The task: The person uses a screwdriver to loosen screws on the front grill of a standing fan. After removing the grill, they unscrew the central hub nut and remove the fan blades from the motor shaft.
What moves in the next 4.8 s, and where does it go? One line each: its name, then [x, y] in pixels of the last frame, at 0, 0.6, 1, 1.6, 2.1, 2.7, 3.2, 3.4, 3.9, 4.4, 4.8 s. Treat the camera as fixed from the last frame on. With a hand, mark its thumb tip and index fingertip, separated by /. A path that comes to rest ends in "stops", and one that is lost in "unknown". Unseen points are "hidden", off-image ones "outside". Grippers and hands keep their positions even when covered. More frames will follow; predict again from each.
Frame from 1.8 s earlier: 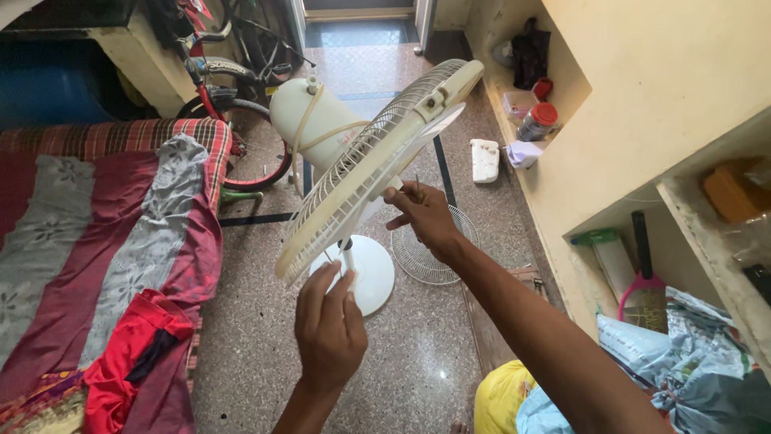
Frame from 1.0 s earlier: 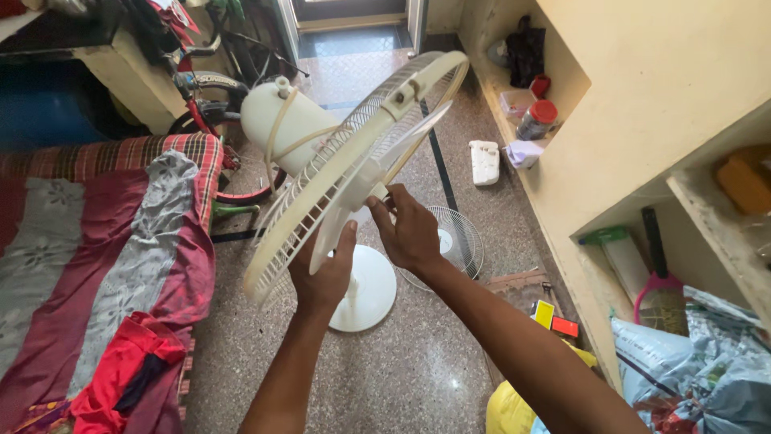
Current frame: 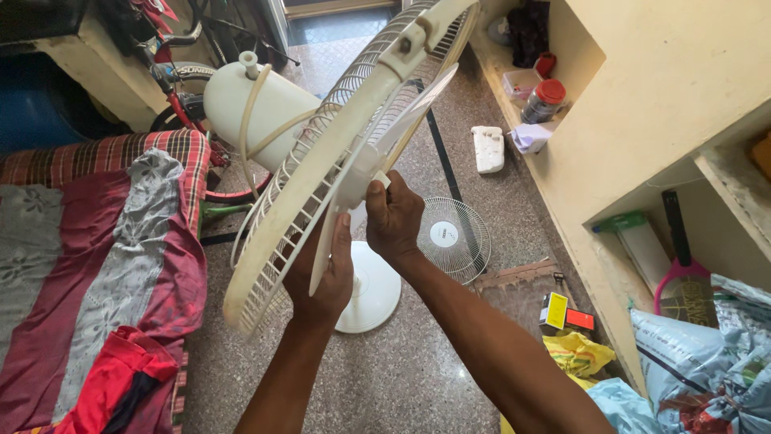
white ribbed hub nut: [381, 180] [382, 180] [378, 179] [376, 186] [379, 184] [373, 191] stops
left hand: [348, 219]/[336, 205] [351, 221]/[338, 205] [344, 223]/[339, 218] [343, 222]/[337, 218] [349, 225]/[340, 215] [339, 225]/[324, 209] stops
right hand: [372, 181]/[374, 191] [378, 180]/[370, 192] [373, 180]/[367, 189] [360, 198]/[378, 182] [376, 184]/[373, 194] [362, 212]/[388, 181] [363, 210]/[382, 186] [360, 210]/[378, 186] [357, 219]/[380, 182] [360, 214]/[383, 180] [357, 221]/[386, 175]

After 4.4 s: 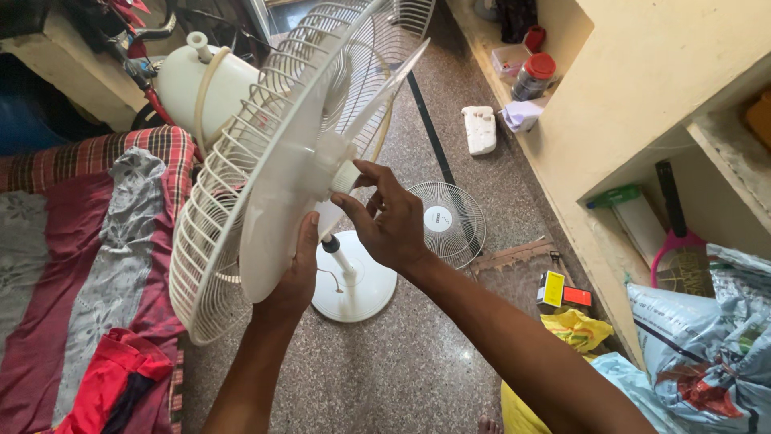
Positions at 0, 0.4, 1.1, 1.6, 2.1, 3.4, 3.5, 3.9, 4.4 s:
left hand: [315, 218]/[303, 205] [314, 219]/[303, 202] [314, 221]/[305, 206] [315, 219]/[305, 204] [313, 220]/[302, 203] [317, 221]/[304, 205] [317, 222]/[302, 202] [316, 221]/[296, 200] [300, 266]/[277, 252]
right hand: [338, 202]/[359, 165] [335, 209]/[361, 160] [340, 192]/[351, 179] [341, 199]/[359, 167] [338, 202]/[358, 162] [336, 190]/[354, 173] [327, 205]/[358, 157] [340, 185]/[347, 170] [337, 200]/[351, 160]

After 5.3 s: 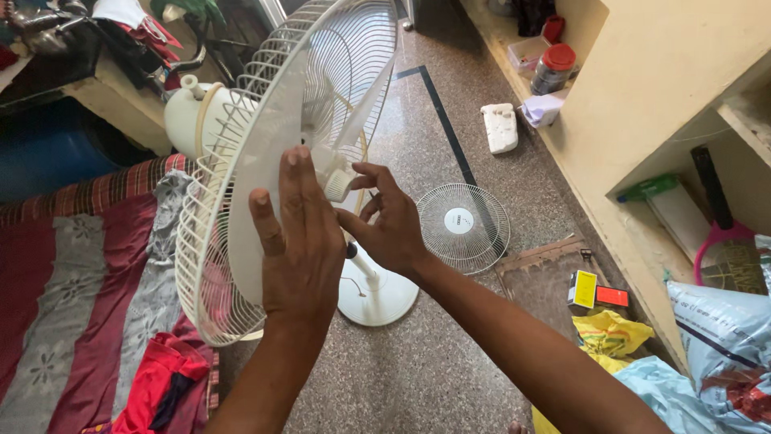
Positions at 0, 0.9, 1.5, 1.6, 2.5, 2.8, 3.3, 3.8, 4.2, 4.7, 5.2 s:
left hand: [314, 214]/[300, 172] [315, 202]/[302, 142] [309, 199]/[291, 165] [309, 200]/[293, 163] [312, 190]/[295, 165] [311, 192]/[296, 162] [310, 189]/[295, 161] [310, 193]/[297, 158] [310, 190]/[292, 171] [311, 185]/[293, 166] [304, 188]/[287, 163]
right hand: [335, 214]/[354, 169] [338, 200]/[345, 197] [340, 205]/[346, 191] [336, 221]/[357, 175] [333, 204]/[342, 196] [334, 217]/[346, 180] [333, 212]/[346, 178] [331, 217]/[350, 177] [333, 207]/[351, 178] [336, 200]/[350, 192] [334, 206]/[349, 178]

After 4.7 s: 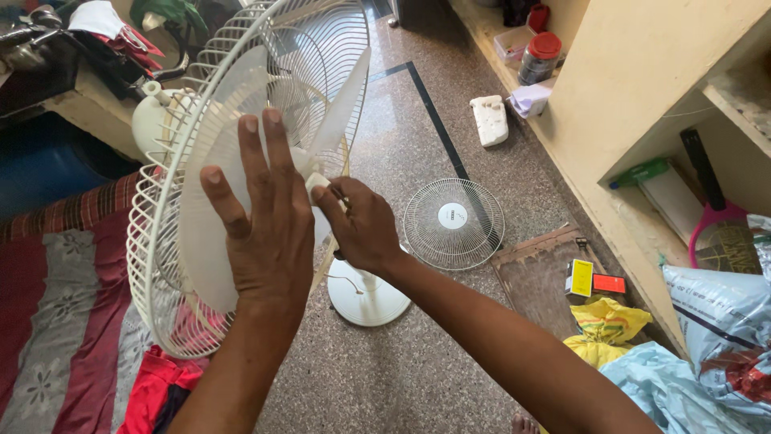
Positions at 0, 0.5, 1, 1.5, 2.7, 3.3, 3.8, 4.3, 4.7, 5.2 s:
translucent three-blade fan rotor: [300, 166] [299, 165] [304, 168] [315, 167] [369, 194] [385, 209] [383, 210] [400, 211] [421, 215] [441, 215]
white ribbed hub nut: [317, 184] [318, 185] [335, 191] hidden [529, 284] stops
white pedestal fan with rear grill: [231, 154] [232, 152] [233, 154] [224, 160] [252, 161] stops
small yellow-handled screwdriver: [343, 203] [344, 201] hidden hidden [427, 178] [441, 204] [505, 313] [498, 331] [495, 341] [493, 338]
left hand: [284, 181]/[264, 163] [277, 185]/[257, 161] [279, 179]/[261, 157] [285, 192]/[272, 178] [415, 356]/[398, 348] [390, 292]/[399, 283] [387, 289]/[397, 283] [406, 301]/[393, 281] [418, 323]/[406, 295] [410, 335]/[402, 314]
right hand: [314, 196]/[328, 187] [312, 202]/[325, 173] [326, 197]/[327, 170] [320, 161]/[320, 162] [389, 190]/[378, 177] [408, 225]/[398, 213] [491, 287]/[468, 280] [477, 296]/[463, 281] [485, 292]/[472, 278] [495, 291]/[483, 273]

